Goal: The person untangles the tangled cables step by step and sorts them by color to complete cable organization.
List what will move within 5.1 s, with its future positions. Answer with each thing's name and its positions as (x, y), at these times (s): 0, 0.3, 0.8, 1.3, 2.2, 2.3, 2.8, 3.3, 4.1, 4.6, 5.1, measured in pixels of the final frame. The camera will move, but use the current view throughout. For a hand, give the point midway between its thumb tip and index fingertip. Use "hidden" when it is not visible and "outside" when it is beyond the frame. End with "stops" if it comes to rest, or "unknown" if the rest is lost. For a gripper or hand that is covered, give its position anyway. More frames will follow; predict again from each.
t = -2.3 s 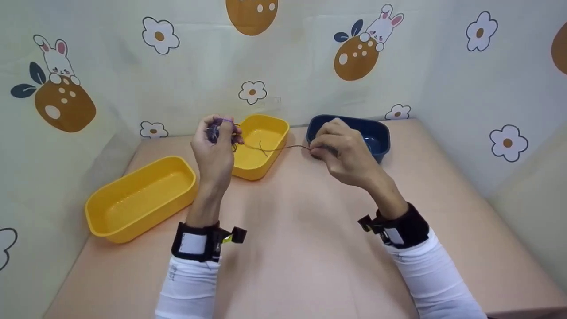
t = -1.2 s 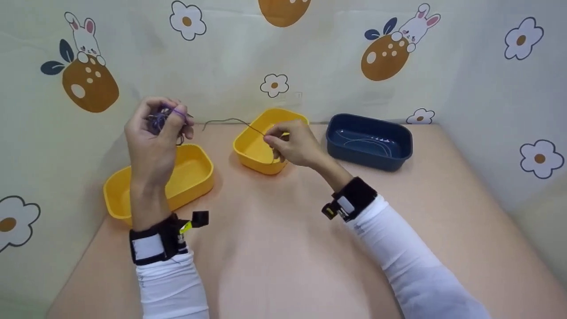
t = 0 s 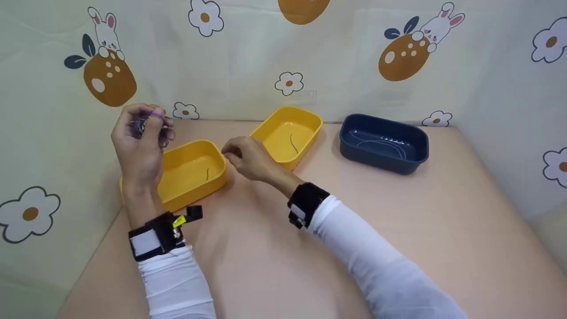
tangled bundle of thin wires: (147, 127) (186, 121) (264, 129) (284, 140) (274, 134) (278, 137) (296, 148) (285, 137) (277, 146) (254, 132) (241, 130)
thin purple wire: hidden hidden hidden hidden (325, 149) (336, 148) (330, 130) (323, 119) (332, 137) (316, 131) (321, 114)
left hand: (157, 114) (196, 112) (270, 120) (293, 132) (290, 133) (294, 136) (311, 142) (295, 128) (296, 154) (274, 134) (259, 124)
right hand: (221, 157) (244, 150) (277, 140) (296, 145) (334, 144) (335, 143) (342, 135) (351, 127) (361, 126) (354, 144) (337, 127)

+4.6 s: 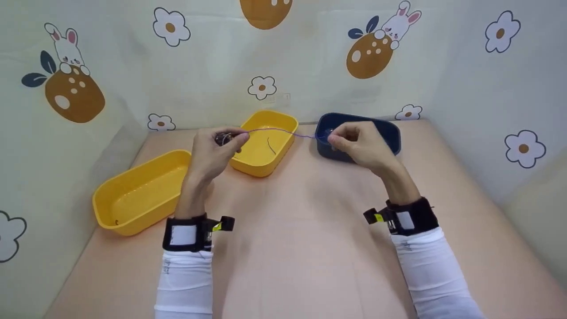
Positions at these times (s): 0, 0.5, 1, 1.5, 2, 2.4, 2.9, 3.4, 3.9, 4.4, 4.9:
tangled bundle of thin wires: (226, 138) (212, 136) (210, 136) (236, 140) (266, 146) (277, 145) (279, 142) (276, 142) (272, 140) (267, 136) (272, 139)
thin purple wire: (287, 132) (288, 115) (260, 130) (269, 133) stops
left hand: (246, 138) (230, 129) (221, 123) (236, 123) (261, 120) (278, 128) (296, 139) (290, 140) (286, 138) (280, 134) (284, 140)
right hand: (325, 142) (307, 127) (264, 136) (264, 147) (277, 151) (277, 155) (290, 144) (303, 134) (321, 123) (322, 123) (303, 144)

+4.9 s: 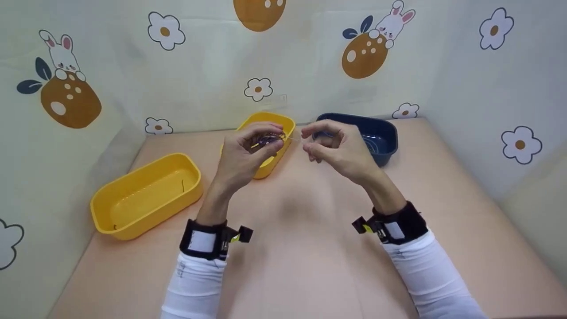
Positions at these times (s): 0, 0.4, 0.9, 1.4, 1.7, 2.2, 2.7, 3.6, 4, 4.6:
tangled bundle of thin wires: (268, 141) (267, 141) (250, 138) (240, 138) (230, 135) (224, 133) (219, 131) (236, 132) (255, 136) (250, 134)
thin white wire: (296, 139) (294, 148) (294, 138) (300, 138) (315, 124) (343, 119) (353, 135) stops
thin white wire: hidden hidden hidden hidden hidden hidden hidden (251, 162) (266, 160) (279, 160)
left hand: (279, 142) (281, 144) (262, 135) (255, 136) (246, 133) (238, 130) (232, 128) (249, 130) (267, 135) (260, 130)
right hand: (299, 145) (294, 159) (313, 151) (322, 144) (333, 135) (346, 127) (360, 122) (359, 126) (288, 153) (284, 163)

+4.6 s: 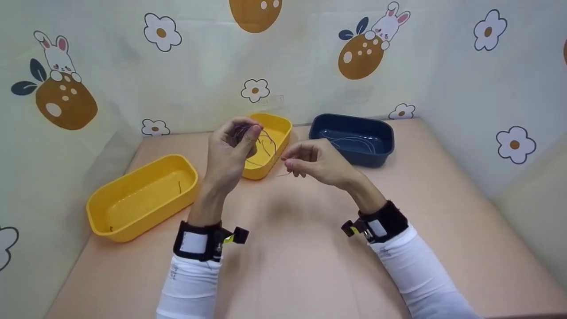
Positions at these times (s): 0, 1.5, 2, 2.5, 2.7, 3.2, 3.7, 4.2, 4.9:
tangled bundle of thin wires: (245, 135) (253, 145) (236, 138) (229, 137) (230, 139) (236, 142) (229, 138) (239, 137) (257, 140)
thin white wire: (275, 160) (306, 137) (302, 136) (298, 132) (301, 130) (331, 119) (356, 110) (346, 131) (343, 134)
left hand: (256, 131) (269, 145) (253, 136) (244, 134) (246, 137) (252, 142) (246, 137) (253, 135) (264, 137)
right hand: (280, 164) (319, 144) (320, 147) (327, 144) (333, 136) (351, 125) (383, 122) (373, 131) (286, 151)

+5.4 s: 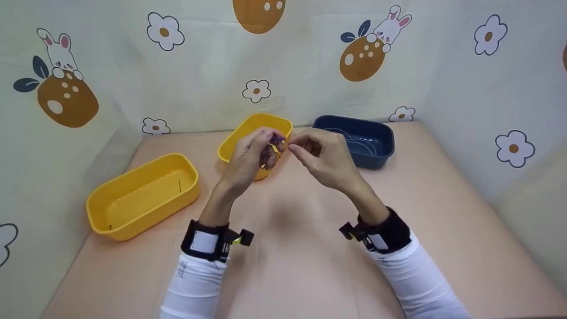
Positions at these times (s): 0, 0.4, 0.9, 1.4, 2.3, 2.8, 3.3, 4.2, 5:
tangled bundle of thin wires: (273, 147) (267, 148) (261, 150) (261, 153) (251, 147) (253, 157) (229, 144) (218, 136) (260, 148)
thin purple wire: (283, 142) (291, 138) (299, 134) (304, 135) (309, 124) (321, 126) (331, 111) (256, 135) hidden
left hand: (275, 140) (279, 150) (271, 152) (272, 158) (262, 145) (266, 159) (239, 137) (224, 128) (271, 149)
right hand: (285, 150) (297, 142) (310, 137) (325, 128) (347, 115) (362, 109) (363, 112) (264, 140) (279, 148)

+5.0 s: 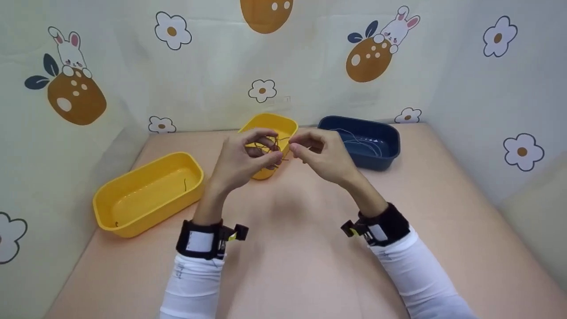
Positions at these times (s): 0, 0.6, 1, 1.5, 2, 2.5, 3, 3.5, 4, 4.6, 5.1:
tangled bundle of thin wires: (266, 148) (285, 155) (296, 152) (307, 143) (303, 137) (282, 136) (274, 136) (313, 153) (303, 145) hidden hidden
thin black wire: hidden hidden hidden hidden hidden hidden hidden hidden hidden (318, 145) (343, 167)
left hand: (276, 149) (296, 156) (295, 150) (288, 161) (279, 156) (258, 140) (248, 133) (279, 163) (297, 162) (270, 150) (255, 147)
right hand: (285, 148) (289, 155) (297, 150) (314, 138) (326, 126) (333, 127) (331, 136) (324, 139) (313, 139) (321, 150) (330, 148)

